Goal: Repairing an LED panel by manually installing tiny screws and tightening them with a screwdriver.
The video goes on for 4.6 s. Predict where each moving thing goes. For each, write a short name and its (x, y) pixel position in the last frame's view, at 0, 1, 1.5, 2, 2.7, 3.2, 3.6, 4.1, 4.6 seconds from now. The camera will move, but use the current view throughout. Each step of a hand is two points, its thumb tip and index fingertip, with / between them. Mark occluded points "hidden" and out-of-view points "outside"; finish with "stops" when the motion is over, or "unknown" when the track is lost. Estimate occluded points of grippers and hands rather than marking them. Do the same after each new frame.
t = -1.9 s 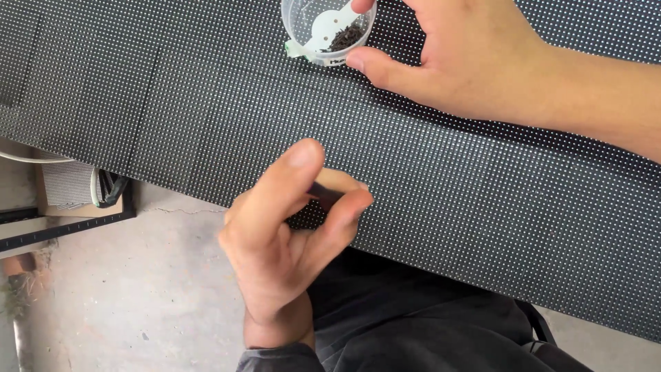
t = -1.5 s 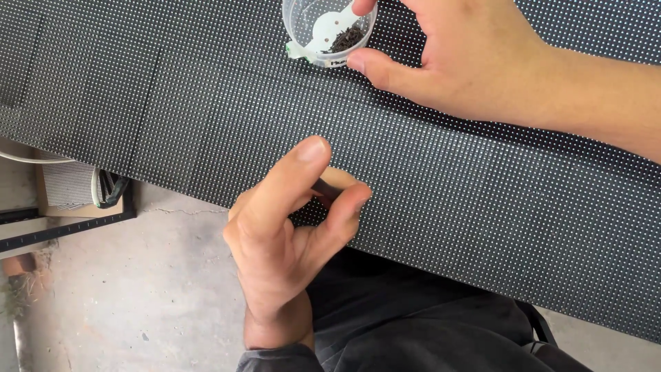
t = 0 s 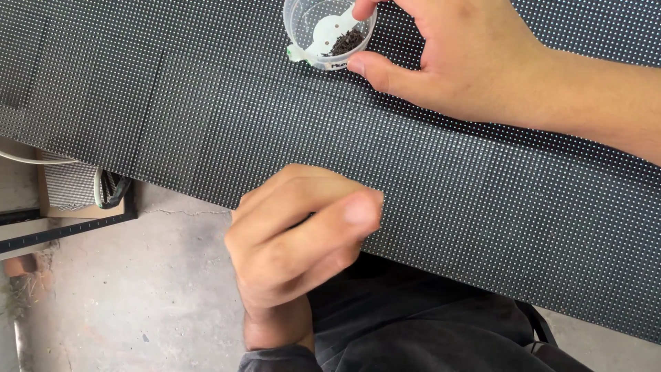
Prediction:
left hand: (364, 210)/(367, 207) (357, 204)/(355, 204) (371, 223)/(379, 223) (376, 249)/(405, 226) (392, 238)/(399, 231) (388, 232)/(395, 226) (383, 243)/(401, 233) (368, 224)/(390, 218) (385, 253)/(393, 224)

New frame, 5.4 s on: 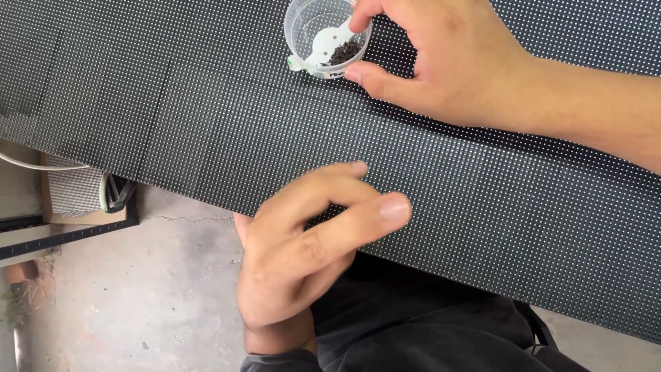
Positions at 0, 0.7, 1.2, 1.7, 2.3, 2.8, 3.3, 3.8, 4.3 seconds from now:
left hand: (374, 211)/(397, 207) (361, 219)/(369, 208) (407, 221)/(406, 216) (418, 227)/(422, 215) (449, 250)/(447, 244) (441, 251)/(449, 259) (443, 262)/(449, 251) (430, 253)/(447, 234) (440, 250)/(460, 231)

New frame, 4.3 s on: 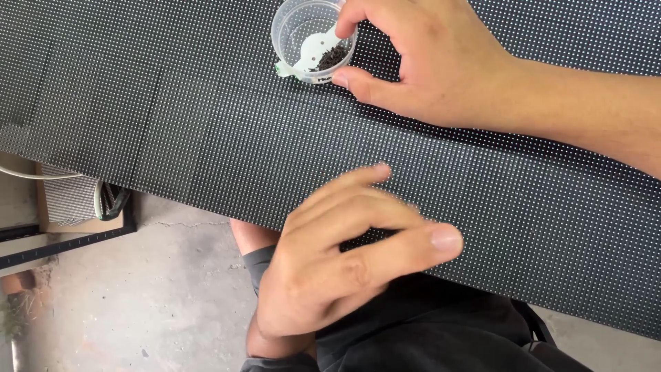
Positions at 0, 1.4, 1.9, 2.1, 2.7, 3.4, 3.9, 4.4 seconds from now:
clear plastic cup of tiny screws: (314, 40) (313, 38) (311, 37) (309, 36) (295, 91) (306, 91) (309, 78) (308, 67)
black screwdriver with magenta cap: hidden hidden hidden hidden (301, 179) (313, 149) (303, 149) (283, 152)
left hand: (425, 251)/(442, 232) (412, 245)/(444, 235) (398, 251)/(435, 241) (408, 249)/(444, 238) (273, 137)/(294, 108) (312, 102)/(308, 109) (307, 95)/(307, 101) (278, 103)/(310, 65)
right hand: (337, 76)/(345, 35) (337, 75)/(345, 33) (337, 77)/(339, 34) (336, 76)/(337, 32) (326, 125)/(324, 83) (340, 131)/(332, 91) (344, 115)/(340, 74) (344, 107)/(338, 64)

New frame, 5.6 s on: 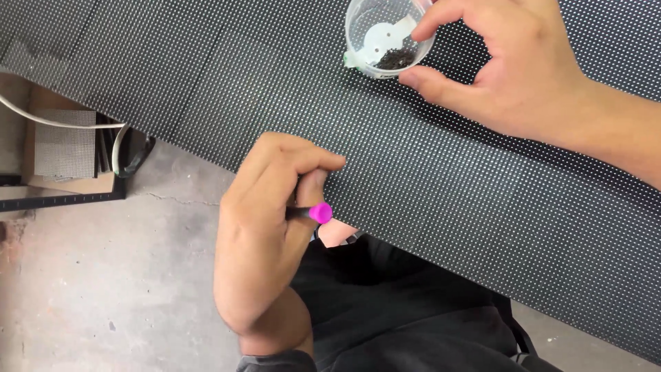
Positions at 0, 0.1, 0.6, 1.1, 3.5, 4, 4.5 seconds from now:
black screwdriver with magenta cap: (299, 214) (296, 222) (290, 244) (286, 219) (337, 216) (353, 251) (381, 236)
left hand: (315, 166)/(338, 164) (306, 170)/(332, 171) (321, 184)/(322, 180) (316, 150)/(313, 153) (361, 207)/(325, 197) (364, 268)/(369, 278) (385, 278)/(402, 258)
right hand: (405, 72)/(422, 39) (404, 73)/(422, 38) (405, 72)/(421, 41) (406, 68)/(422, 33) (414, 59)/(453, 42) unknown

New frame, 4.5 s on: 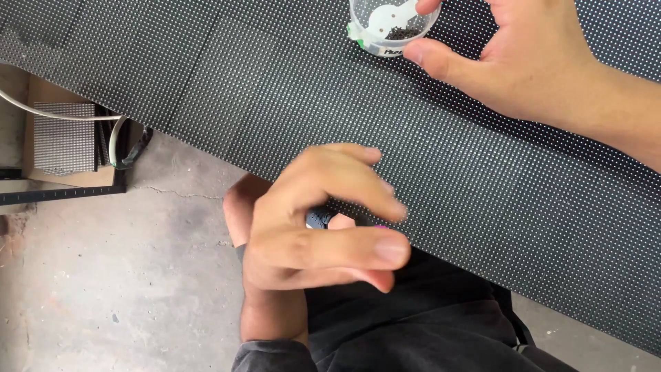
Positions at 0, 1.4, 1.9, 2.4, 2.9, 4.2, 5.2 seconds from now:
clear plastic cup of tiny screws: (393, 20) (396, 6) (400, 1) (401, 1) (399, 3) outside outside
black screwdriver with magenta cap: (380, 227) hidden (336, 178) hidden hidden (252, 163) (467, 59)
left hand: (384, 270)/(401, 249) (376, 237)/(406, 219) (353, 190)/(306, 192) (415, 147)/(403, 125) (419, 142)/(413, 117) (285, 159)/(245, 135) (457, 68)/outside
right hand: (416, 41)/(433, 12) (411, 43)/(428, 8) (414, 43)/(431, 2) (413, 46)/(432, 3) (415, 45)/(432, 3) (438, 3)/outside (443, 4)/outside

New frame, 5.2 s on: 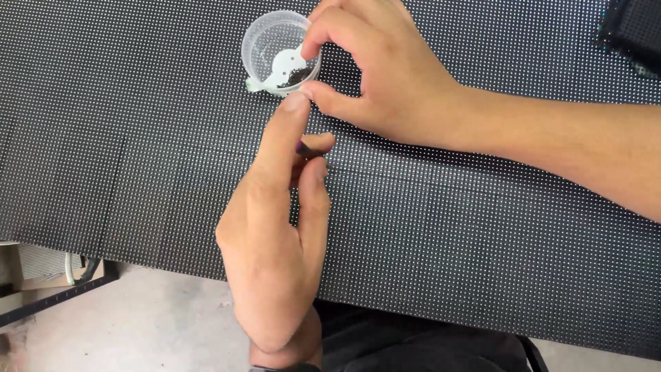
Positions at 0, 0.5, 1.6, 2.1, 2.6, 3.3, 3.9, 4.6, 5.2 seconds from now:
left hand: (310, 156)/(290, 110) (313, 158)/(299, 112) (331, 156)/(356, 130) (322, 150)/(339, 127) (320, 150)/(326, 132) (324, 162)/(349, 140) (317, 155)/(339, 128) (315, 156)/(332, 124) (322, 157)/(327, 123)

